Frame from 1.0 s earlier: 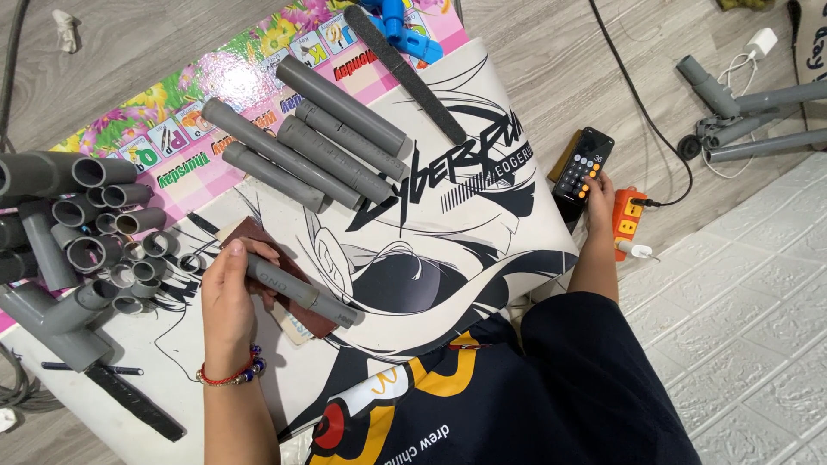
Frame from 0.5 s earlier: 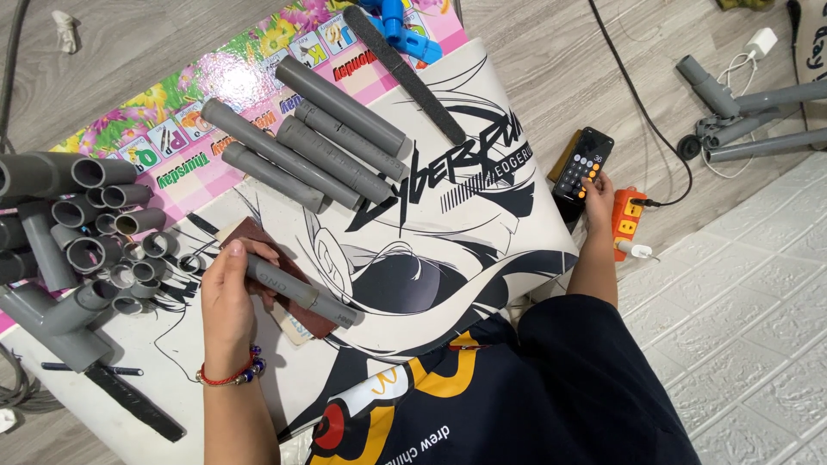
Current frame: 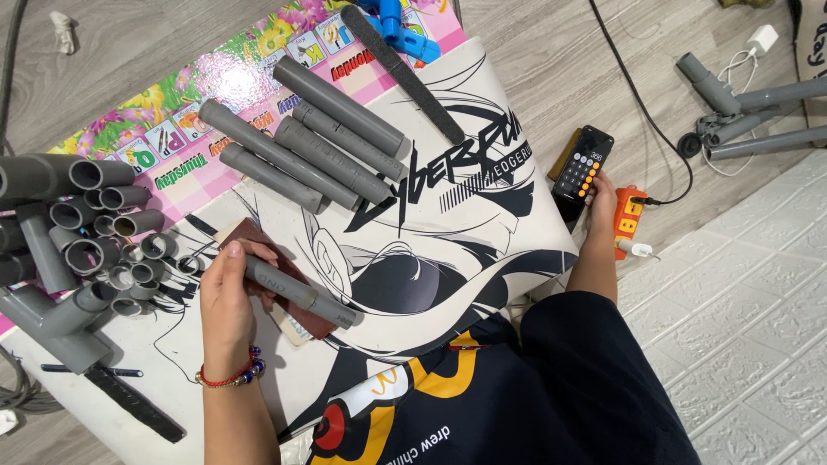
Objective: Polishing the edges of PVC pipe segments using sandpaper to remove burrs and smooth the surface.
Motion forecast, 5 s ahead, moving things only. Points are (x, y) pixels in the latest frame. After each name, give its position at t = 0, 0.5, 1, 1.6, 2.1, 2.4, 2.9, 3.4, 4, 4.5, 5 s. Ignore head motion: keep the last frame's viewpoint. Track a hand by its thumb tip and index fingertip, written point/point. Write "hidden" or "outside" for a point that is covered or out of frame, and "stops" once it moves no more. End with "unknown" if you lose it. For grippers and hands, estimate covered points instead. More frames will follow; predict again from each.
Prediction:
right hand: (595, 178)/(597, 170) (589, 185)/(598, 170) (586, 183)/(599, 171) (581, 175)/(598, 172) (581, 193)/(599, 175) (588, 187)/(598, 175) (599, 167)/(597, 172) (584, 175)/(598, 172) (575, 192)/(597, 171) (579, 189)/(597, 171) (591, 161)/(605, 164)

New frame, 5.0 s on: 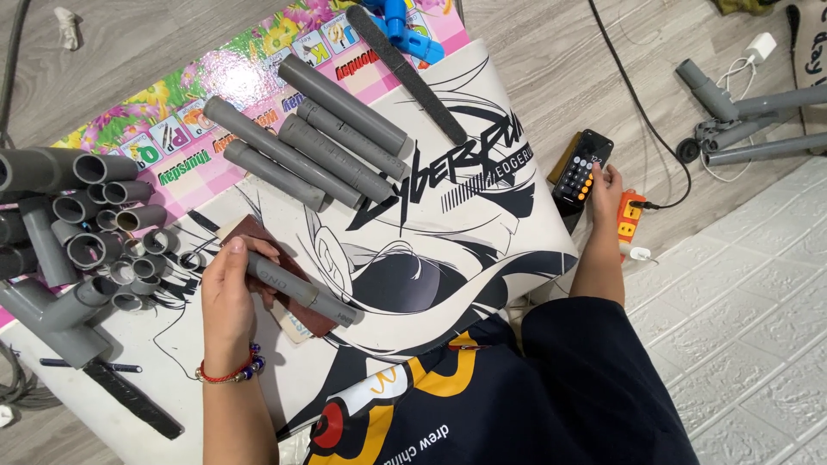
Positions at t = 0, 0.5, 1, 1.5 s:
right hand: (591, 162)/(606, 166) (572, 174)/(601, 170) (574, 184)/(598, 171) (597, 178)/(602, 172)

